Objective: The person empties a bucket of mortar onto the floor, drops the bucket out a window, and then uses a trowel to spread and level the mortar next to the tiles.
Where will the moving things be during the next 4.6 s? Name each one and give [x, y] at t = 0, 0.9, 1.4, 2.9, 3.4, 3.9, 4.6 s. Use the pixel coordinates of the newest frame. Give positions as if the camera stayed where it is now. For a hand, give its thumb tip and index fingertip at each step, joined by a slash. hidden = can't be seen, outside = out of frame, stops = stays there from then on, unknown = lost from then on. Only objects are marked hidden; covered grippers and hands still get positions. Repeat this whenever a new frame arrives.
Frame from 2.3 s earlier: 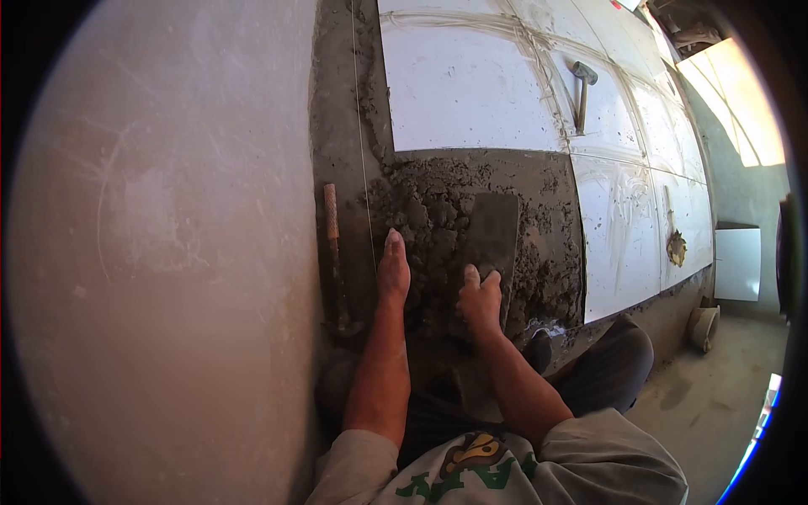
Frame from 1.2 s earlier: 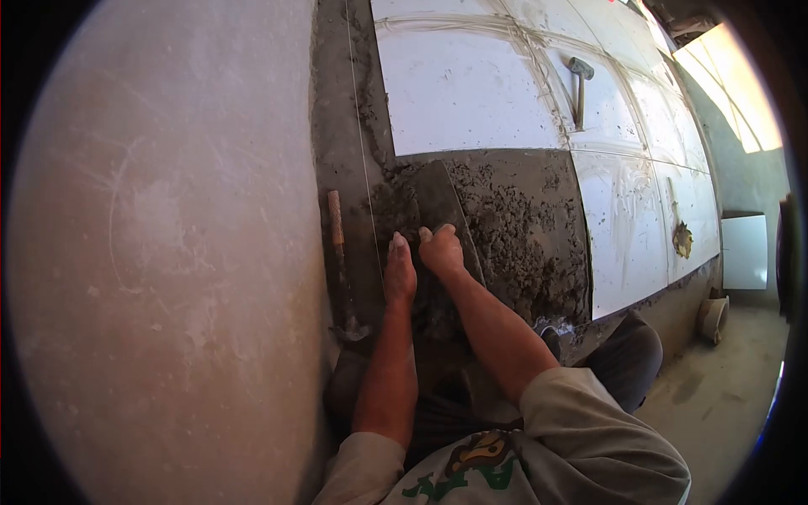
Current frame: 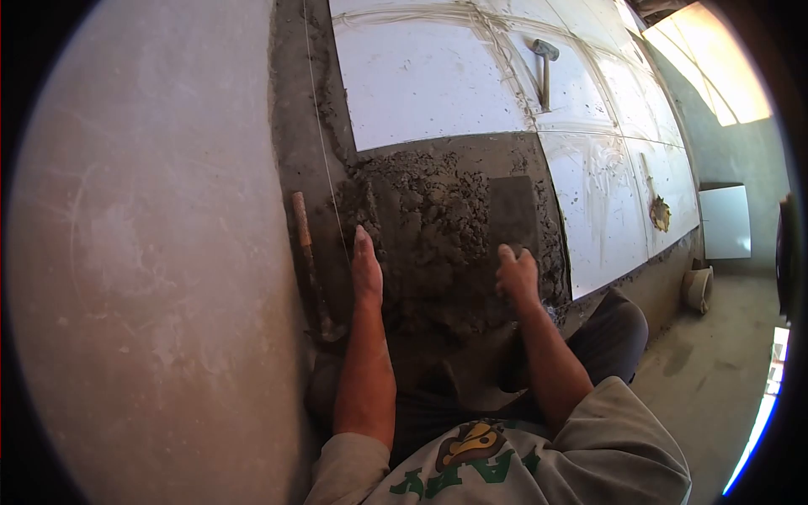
rectangular metal trowel: [514, 235] [463, 272] [546, 257] [494, 283] [483, 211] [489, 259] [490, 277]
right hand: [497, 245]/[502, 257] [457, 263]/[462, 273] [558, 277]/[561, 265] [508, 304]/[509, 290] [502, 225]/[505, 219] [500, 280]/[501, 270] [497, 291]/[509, 296]

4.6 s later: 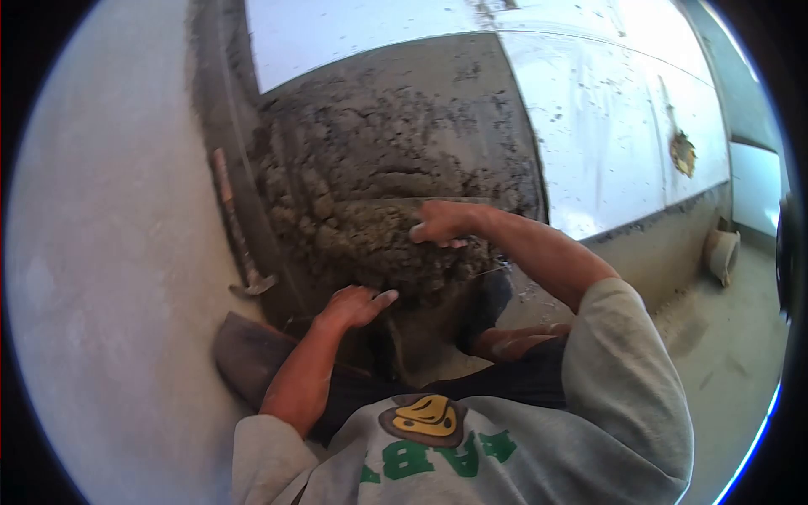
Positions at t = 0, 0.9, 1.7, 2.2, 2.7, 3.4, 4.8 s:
rectangular metal trowel: [410, 220] [403, 234] [358, 260] [365, 266] [350, 227] [288, 135] [372, 223]
left hand: [392, 292]/[371, 307] [350, 297]/[344, 302] [260, 249]/[275, 260] [226, 241]/[232, 242] [227, 237]/[236, 239] [226, 233]/[237, 235] [242, 226]/[249, 236]
right hand: [419, 239]/[441, 245] [426, 251]/[436, 254] [367, 280]/[379, 264] [368, 292]/[378, 274] [358, 263]/[378, 245] [304, 157]/[324, 140] [385, 231]/[406, 221]

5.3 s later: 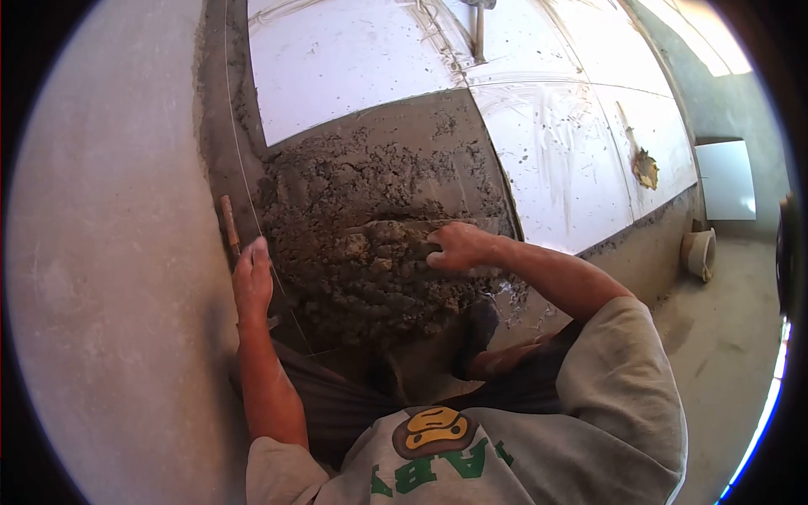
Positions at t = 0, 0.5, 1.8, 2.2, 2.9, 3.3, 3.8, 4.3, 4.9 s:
rectangular metal trowel: [419, 241] [556, 233] hidden hidden [659, 502] [618, 435] [630, 312] [618, 310] [447, 366]
left hand: [260, 240]/[261, 246] [327, 203]/[328, 204] unknown
right hand: [433, 259]/[440, 250] [575, 257]/[570, 250] unknown

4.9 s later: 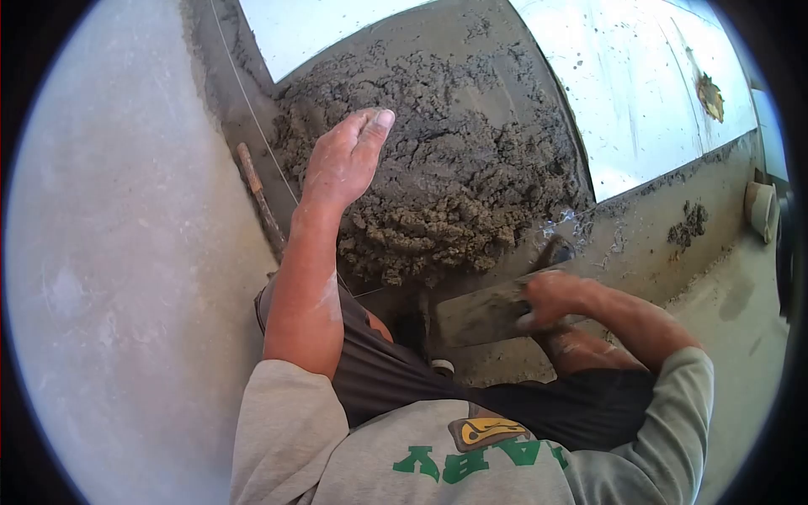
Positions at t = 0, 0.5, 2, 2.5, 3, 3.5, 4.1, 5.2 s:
rectangular metal trowel: [499, 312] [419, 309] [436, 158] [426, 140] [462, 134] [584, 222] [626, 221] [325, 54]
left hand: [386, 111]/[374, 113] [323, 160]/[316, 155] [318, 184]/[310, 171] [319, 176]/[313, 167] [337, 182]/[328, 172] [346, 190]/[336, 187] [347, 191]/[335, 189] [366, 200]/[353, 191]
right hand: [531, 323]/[545, 307] [434, 321]/[448, 311] [459, 189]/[474, 174] [438, 152]/[458, 144] [467, 168]/[492, 161] [589, 258]/[605, 256] [646, 219]/[637, 227] [346, 70]/[340, 59]

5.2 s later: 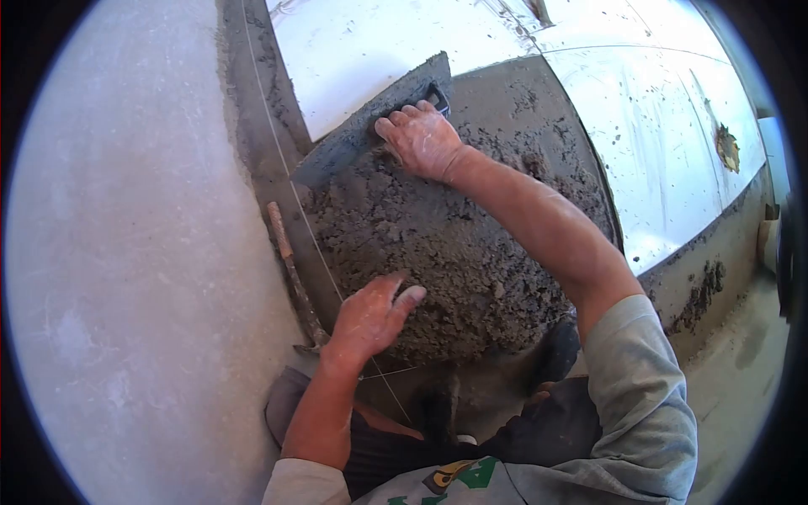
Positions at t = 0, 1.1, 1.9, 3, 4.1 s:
rectangular metal trowel: [375, 120] [492, 118] [590, 108] [492, 136] [430, 198]
left hand: [418, 292]/[399, 276] [434, 313]/[415, 289] [443, 318]/[424, 291] [444, 325]/[425, 299] [434, 312]/[415, 294]
right hand: [397, 141]/[391, 127] [493, 146]/[512, 149] [570, 115]/[583, 124] [488, 159]/[505, 154] [451, 207]/[462, 203]

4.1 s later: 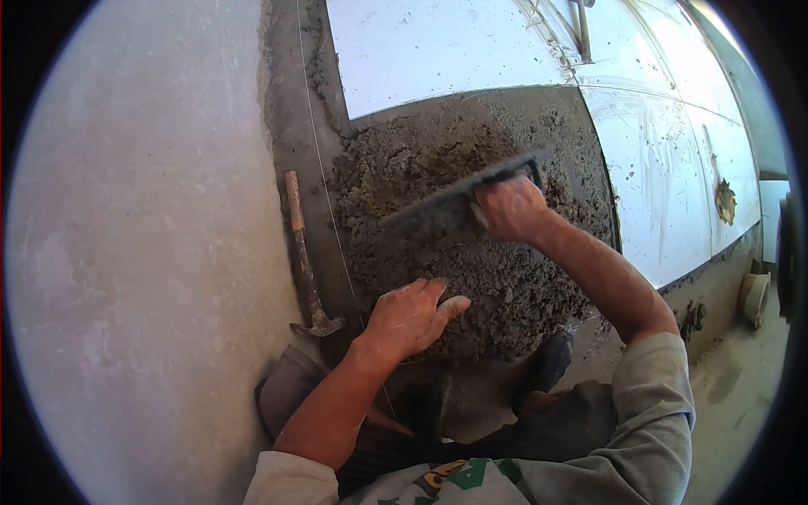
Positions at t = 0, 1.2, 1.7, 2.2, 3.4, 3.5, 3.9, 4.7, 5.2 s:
rectangular metal trowel: [465, 196] [516, 259] [528, 139] [558, 248] [563, 284] [569, 286] [607, 279] [613, 332] [634, 303]
left hand: [463, 303]/[439, 285] [478, 313]/[452, 306] [473, 313]/[433, 323] [469, 304]/[431, 316] [471, 309]/[429, 318] [472, 310]/[431, 319] [469, 308]/[431, 315] [471, 312]/[447, 309] [475, 317]/[453, 308]
right hand: [483, 207]/[493, 206] [515, 284]/[516, 276] [532, 158]/[545, 159] [563, 261]/[571, 252] [568, 299]/[575, 291] [573, 304]/[580, 296] [605, 304]/[615, 302] [610, 353]/[620, 352] [629, 319]/[637, 318]

